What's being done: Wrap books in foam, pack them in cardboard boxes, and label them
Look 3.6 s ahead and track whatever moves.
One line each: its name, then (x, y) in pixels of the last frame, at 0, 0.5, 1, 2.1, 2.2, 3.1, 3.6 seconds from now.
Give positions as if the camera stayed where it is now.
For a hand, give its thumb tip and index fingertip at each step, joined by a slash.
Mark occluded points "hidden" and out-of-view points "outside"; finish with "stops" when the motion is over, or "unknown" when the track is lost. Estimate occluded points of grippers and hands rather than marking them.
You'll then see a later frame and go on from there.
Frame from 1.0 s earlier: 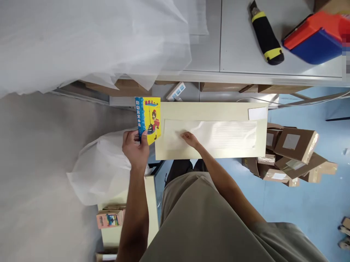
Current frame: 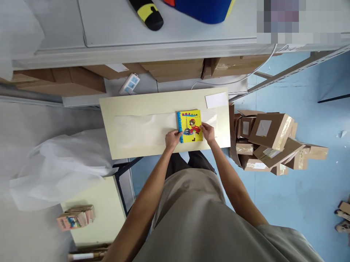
yellow book with blue spine: (190, 127) (189, 126) (189, 126) (186, 126) (186, 127) (179, 129) (179, 127)
white foam strip: (166, 130) (166, 128) (164, 128) (160, 128) (160, 128) (151, 130) (148, 129)
left hand: (184, 131)/(182, 134) (182, 131)/(178, 133) (181, 131)/(178, 132) (180, 135)/(177, 133) (179, 135)/(176, 132) (183, 145)/(180, 136) (176, 145)/(177, 139)
right hand: (200, 124)/(198, 124) (215, 129)/(218, 127) (204, 130)/(206, 133) (193, 118)/(196, 123) (191, 117)/(196, 124) (175, 119)/(172, 108) (182, 121)/(176, 116)

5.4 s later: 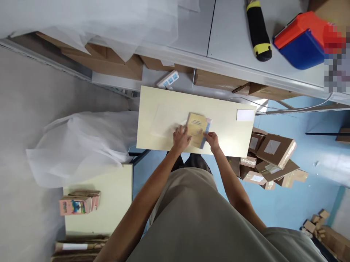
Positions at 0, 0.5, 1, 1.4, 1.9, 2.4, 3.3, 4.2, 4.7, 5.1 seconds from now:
yellow book with blue spine: (197, 130) (182, 129) (174, 126) (174, 126) (165, 110) (159, 108) (161, 110) stops
white foam strip: (183, 125) (174, 127) (172, 125) (173, 126) (164, 110) (158, 108) (161, 110) stops
left hand: (190, 137)/(188, 127) (159, 126)/(158, 118) (156, 129)/(156, 131) (162, 126)/(162, 124) (153, 115)/(155, 113) (148, 118)/(151, 114) (143, 181)/(141, 174) outside outside/(98, 261) outside

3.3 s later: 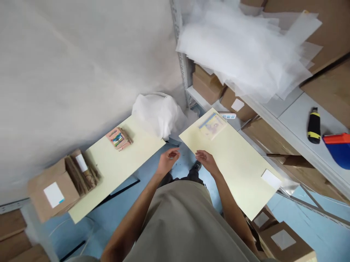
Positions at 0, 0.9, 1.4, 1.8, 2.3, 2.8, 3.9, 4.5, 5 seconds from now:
brown cardboard box with white label: (53, 191) (53, 191) (57, 192) (50, 194) (66, 192) (93, 190) (230, 165) (240, 158) (248, 155)
left hand: (179, 154)/(179, 150) (79, 198)/(73, 191) (75, 205)/(76, 191) (68, 204)/(73, 191) unknown
right hand: (194, 156)/(195, 152) (84, 200)/(95, 190) (70, 207)/(85, 195) (70, 209)/(84, 197) (64, 207)/(80, 195) (127, 191)/(140, 178) (241, 178)/(239, 172) (260, 172)/(247, 165) (264, 159)/(270, 160)

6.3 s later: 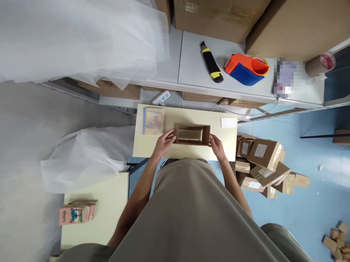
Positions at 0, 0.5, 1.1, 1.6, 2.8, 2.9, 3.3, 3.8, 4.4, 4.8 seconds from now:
orange and blue tape dispenser: (246, 69) (246, 69) (246, 69) (246, 69) (246, 69) (246, 69) (246, 69) (244, 70) (226, 100) (202, 130)
left hand: (176, 136)/(175, 130) (178, 136)/(173, 133) (178, 138)/(179, 135) (177, 141)/(178, 139) (177, 134)/(178, 133) (177, 134)/(177, 134) (178, 131)/(179, 130) (226, 97)/(228, 98) (215, 120)/(216, 120) (196, 140)/(195, 139)
right hand: (210, 135)/(205, 135) (203, 136)/(206, 137) (206, 139)/(204, 137) (205, 142)/(203, 140) (205, 136)/(204, 137) (205, 136)/(204, 137) (207, 135)/(205, 135) (245, 82)/(250, 69) (226, 109)/(230, 105) (198, 138)/(200, 132)

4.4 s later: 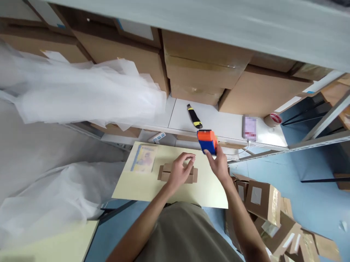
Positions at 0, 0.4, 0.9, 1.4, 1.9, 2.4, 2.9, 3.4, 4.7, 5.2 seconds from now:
brown cardboard box with white label: (178, 174) (178, 174) (178, 174) (178, 174) (178, 174) (178, 174) (181, 174) (182, 174) (182, 175) (187, 178)
orange and blue tape dispenser: (207, 142) (186, 168) (172, 183) (166, 191) (181, 189) (170, 174) (170, 175) (179, 176) (193, 176) (203, 180)
left hand: (194, 158)/(196, 158) (177, 177)/(177, 177) (153, 174)/(157, 172) (152, 178)/(155, 179) (153, 173)/(154, 177) (163, 167)/(164, 170) (167, 170)/(166, 166) (175, 178)/(176, 168) (172, 171)/(171, 172) (178, 171)/(176, 173)
right hand: (205, 149)/(210, 146) (179, 175)/(183, 170) (165, 190)/(171, 183) (158, 196)/(169, 193) (169, 192)/(183, 192) (156, 176)/(173, 180) (158, 177)/(173, 180) (169, 178)/(183, 181) (188, 177)/(194, 173) (198, 181)/(204, 181)

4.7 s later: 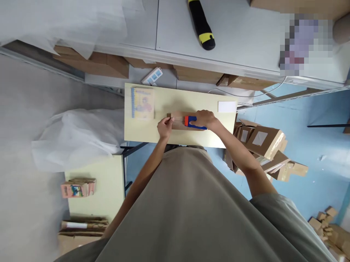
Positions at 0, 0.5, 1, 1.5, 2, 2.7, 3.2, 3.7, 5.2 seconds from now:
brown cardboard box with white label: (184, 121) (190, 124) (194, 124) (196, 124) (201, 124) (198, 124) (183, 124) (182, 123) (180, 123)
orange and blue tape dispenser: (196, 122) (206, 127) (208, 128) (208, 128) (231, 133) (219, 130) (203, 128) (213, 128) (253, 31)
left hand: (172, 117)/(172, 118) (179, 117)/(177, 119) (182, 117)/(178, 113) (197, 126)/(193, 114) (201, 126)/(196, 114) (197, 127)/(192, 114) (181, 126)/(175, 114) (181, 125)/(177, 112) (172, 121)/(167, 122)
right hand: (191, 123)/(197, 120) (201, 128)/(208, 127) (206, 129)/(210, 127) (207, 129)/(212, 128) (227, 133)/(237, 137) (218, 131)/(223, 131) (203, 129)/(208, 129) (211, 130)/(216, 131) (189, 126)/(194, 123)

